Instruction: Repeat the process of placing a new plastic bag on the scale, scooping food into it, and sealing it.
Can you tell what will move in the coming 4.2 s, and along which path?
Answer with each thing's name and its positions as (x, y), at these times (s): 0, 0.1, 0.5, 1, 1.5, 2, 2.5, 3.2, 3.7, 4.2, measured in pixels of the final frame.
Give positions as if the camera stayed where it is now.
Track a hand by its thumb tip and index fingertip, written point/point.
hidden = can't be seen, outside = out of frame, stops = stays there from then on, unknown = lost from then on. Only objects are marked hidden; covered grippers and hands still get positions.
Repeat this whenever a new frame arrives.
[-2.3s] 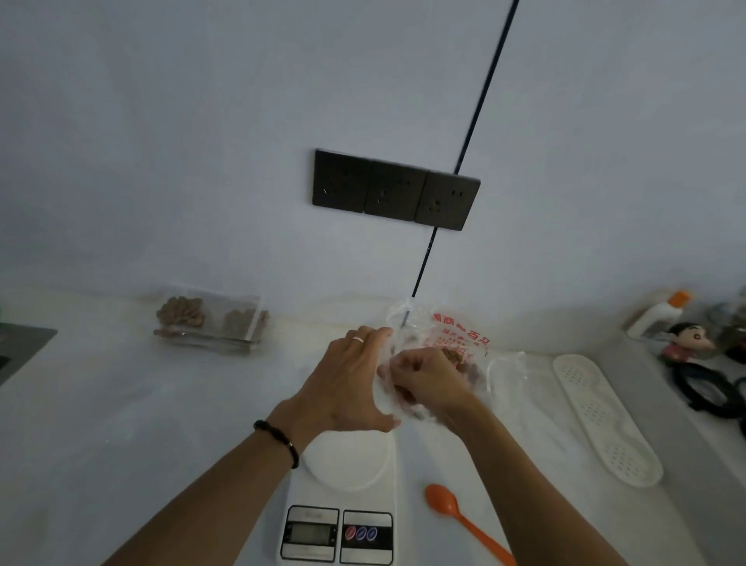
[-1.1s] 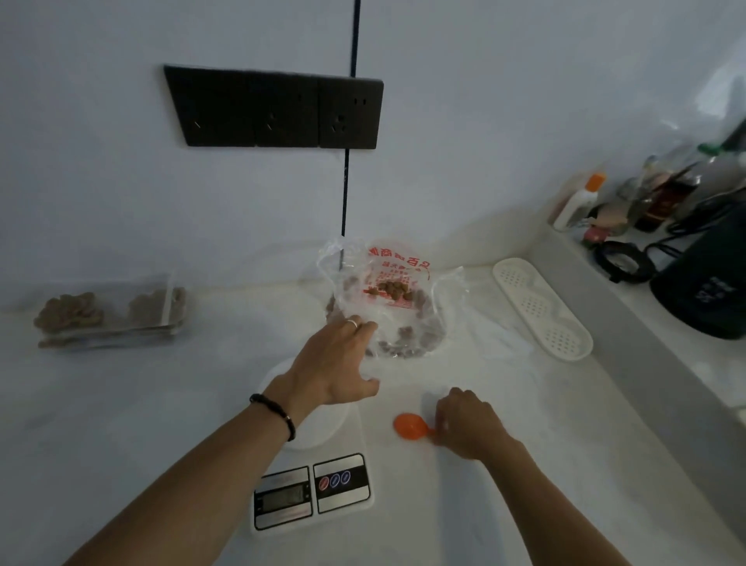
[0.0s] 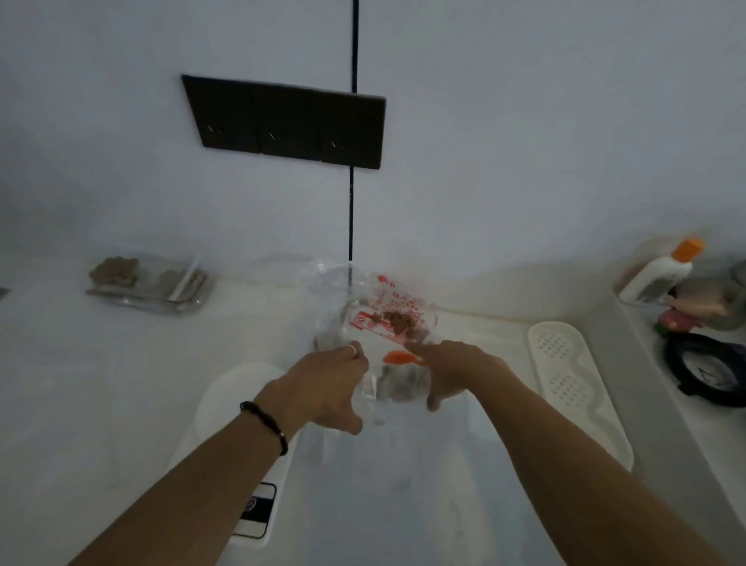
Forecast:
orange plastic spoon: (413, 358) (406, 367) (425, 306) (447, 299) (406, 260) (391, 335) (362, 328) (394, 299) (344, 301) (321, 299)
small clear zip bag: (364, 391) (365, 392) (373, 382) (372, 360) (361, 344) (340, 345) (327, 342) (350, 320) (343, 325) (335, 327)
clear food bag with red print: (382, 327) (382, 327) (387, 313) (397, 313) (392, 305) (391, 325) stops
left hand: (364, 420)/(365, 365) (362, 420)/(367, 362) (369, 406)/(373, 361) (368, 385)/(363, 349) (355, 360)/(364, 317) (335, 357)/(337, 320) (331, 348)/(334, 305) (362, 329)/(358, 282) (367, 323)/(351, 268) (359, 336)/(345, 271)
right hand: (427, 408)/(402, 342) (429, 410)/(411, 363) (428, 331)/(423, 335) (450, 336)/(452, 314) (420, 294)/(426, 283) (417, 350)/(408, 341) (384, 346)/(373, 345) (430, 329)/(415, 315) (393, 315)/(374, 317) (388, 308)/(365, 306)

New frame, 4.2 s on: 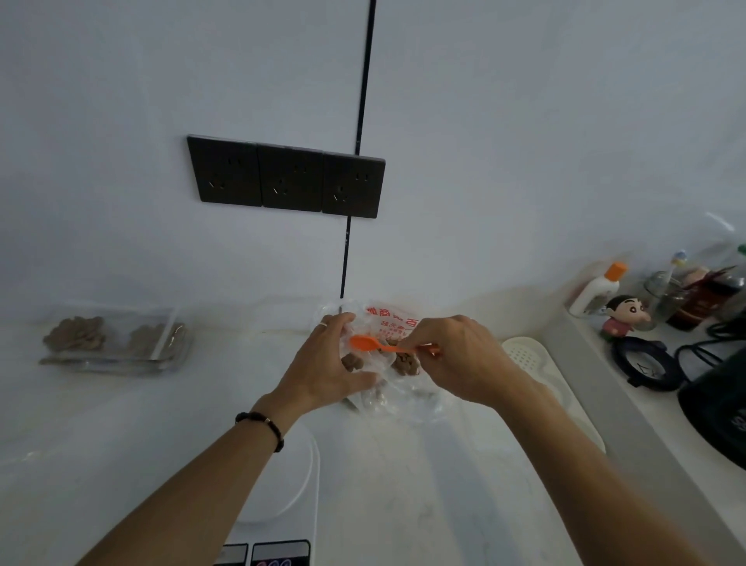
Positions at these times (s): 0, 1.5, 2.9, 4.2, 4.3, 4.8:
orange plastic spoon: (390, 348) (401, 349) (405, 323) (391, 351) (387, 350) (395, 346)
small clear zip bag: (356, 368) (348, 341) (375, 342) (334, 339) (335, 339) (341, 336)
left hand: (382, 374)/(356, 313) (366, 354)/(344, 295) (394, 355)/(374, 293) (350, 357)/(330, 300) (349, 357)/(328, 301) (357, 355)/(339, 299)
right hand: (416, 346)/(392, 346) (418, 365)/(404, 352) (438, 340)/(430, 327) (406, 349)/(408, 355) (398, 347)/(399, 352) (403, 348)/(404, 348)

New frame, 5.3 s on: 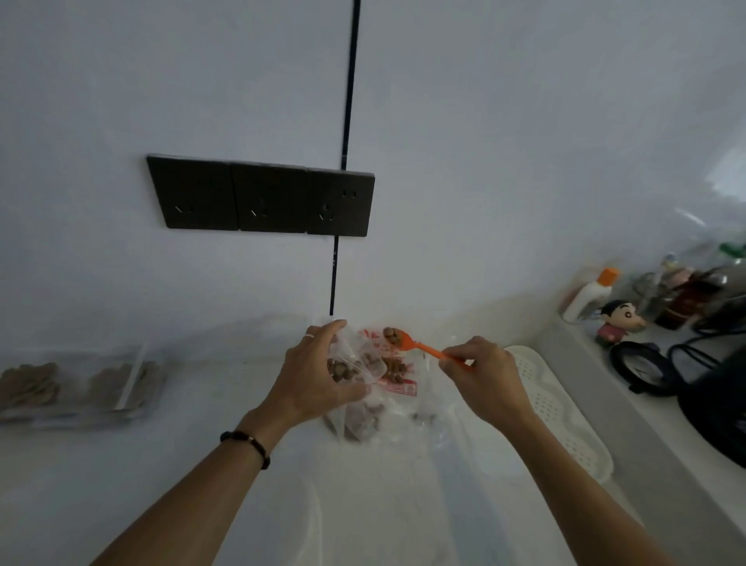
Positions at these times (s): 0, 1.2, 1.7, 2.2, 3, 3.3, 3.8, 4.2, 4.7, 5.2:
orange plastic spoon: (423, 348) (406, 356) (431, 332) (428, 365) (376, 377) (391, 392) (362, 411) (386, 387) (390, 345) (372, 362)
small clear zip bag: (354, 363) (372, 380) (368, 361) (342, 366) (328, 373) (325, 376) (315, 379) (322, 371) (340, 367) (339, 368)
left hand: (373, 384)/(348, 319) (402, 400)/(362, 320) (388, 382)/(352, 318) (364, 387)/(336, 321) (350, 392)/(324, 328) (349, 399)/(323, 334) (338, 399)/(311, 334) (344, 395)/(317, 329) (364, 387)/(333, 315) (374, 389)/(335, 310)
right hand: (442, 356)/(439, 353) (448, 369)/(446, 369) (458, 332)/(458, 340) (447, 369)/(440, 366) (382, 377)/(381, 381) (407, 387)/(404, 390) (374, 412)/(367, 413) (399, 387)/(392, 385) (407, 344)/(397, 343) (395, 355)/(384, 354)

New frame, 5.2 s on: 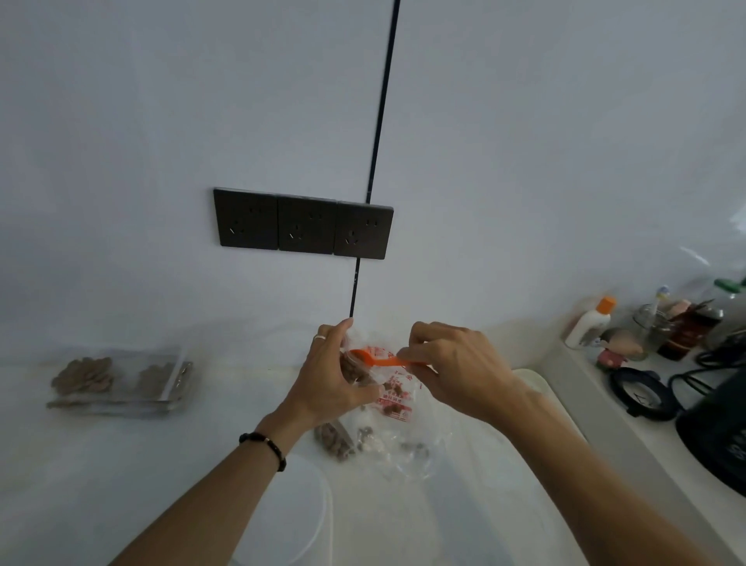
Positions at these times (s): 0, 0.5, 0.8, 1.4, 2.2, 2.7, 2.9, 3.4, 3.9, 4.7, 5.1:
orange plastic spoon: (386, 362) (418, 337) (408, 423) (361, 423) (367, 404) (356, 384) (364, 384) (393, 374) (365, 372) stops
small clear zip bag: (357, 369) (359, 379) (342, 388) (321, 400) (320, 388) (313, 393) (317, 392) (337, 391) (335, 386) (337, 381) (341, 380)
left hand: (386, 387)/(355, 320) (388, 398)/(353, 328) (371, 405)/(325, 340) (344, 418)/(303, 355) (341, 410)/(309, 352) (334, 415)/(305, 355) (338, 415)/(310, 354) (360, 412)/(327, 350) (362, 405)/(328, 339) (364, 395)/(330, 339) (366, 394)/(330, 339)
right hand: (405, 357)/(396, 356) (440, 347)/(433, 345) (423, 413)/(424, 423) (379, 422)/(380, 434) (381, 397)/(386, 404) (371, 384)/(368, 392) (377, 385)/(372, 389) (410, 380)/(407, 381) (402, 392)/(394, 384) (397, 375)/(394, 370) (403, 380)/(396, 370)

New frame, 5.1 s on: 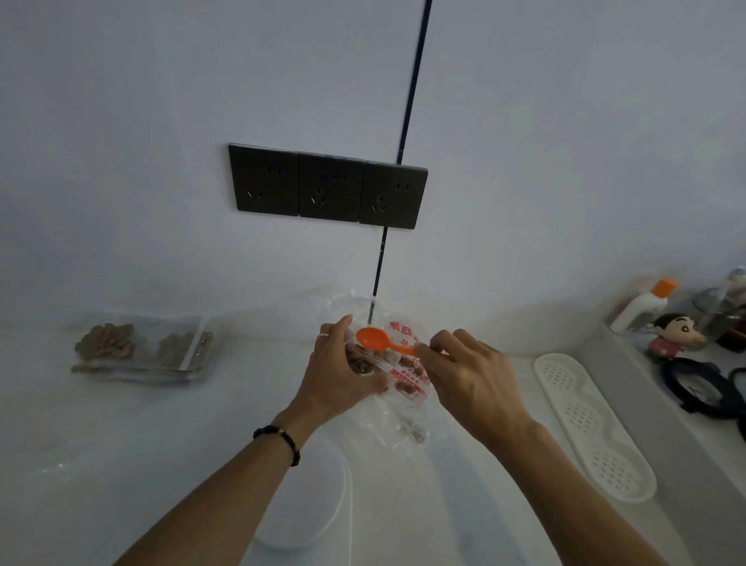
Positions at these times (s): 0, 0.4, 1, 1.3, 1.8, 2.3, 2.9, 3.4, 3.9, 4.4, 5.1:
orange plastic spoon: (394, 347) (423, 385) (422, 399) stops
small clear zip bag: (364, 358) (358, 358) (350, 360) (345, 407) (293, 504) (297, 480) (301, 500) (287, 503) (287, 503) (287, 503) (331, 465)
left hand: (390, 375)/(352, 314) (383, 379)/(344, 315) (387, 401)/(335, 301) (322, 361)/(331, 332) (294, 403)/(304, 420) (317, 419)/(324, 426) (289, 457)/(302, 438) outside/(215, 517) outside/(200, 542) outside/(264, 492) (333, 462)/(338, 404)
right hand: (431, 361)/(424, 350) (435, 381)/(435, 382) (385, 352)/(376, 373) (400, 343)/(400, 364) (358, 425)/(358, 448) (373, 472)/(365, 488) (389, 500)/(413, 491) outside/(357, 504) outside/(353, 529) (355, 543)/(385, 489) (360, 462)/(349, 449)

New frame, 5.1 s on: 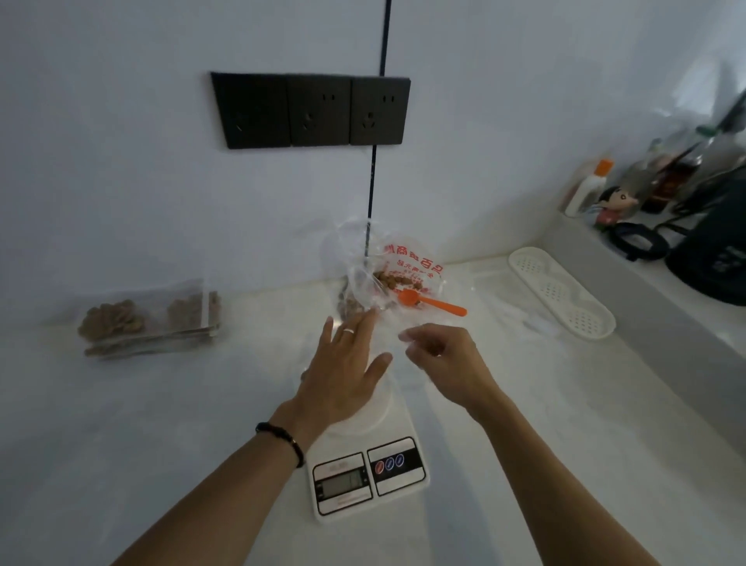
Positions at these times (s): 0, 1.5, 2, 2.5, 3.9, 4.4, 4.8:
small clear zip bag: (385, 356) (292, 326) (237, 314) (208, 300) (176, 321) (158, 315) (158, 315)
left hand: (391, 349)/(376, 309) (254, 255)/(262, 265) (188, 250)/(194, 260) (90, 234)/(109, 240) (130, 337)/(121, 311) (213, 302)/(210, 279) (421, 320)/(402, 288)
right hand: (411, 345)/(398, 337) (290, 244)/(297, 261) (215, 239)/(215, 260) (231, 307)/(232, 307) (171, 321)/(175, 287) (249, 272)/(259, 228) (454, 281)/(457, 256)

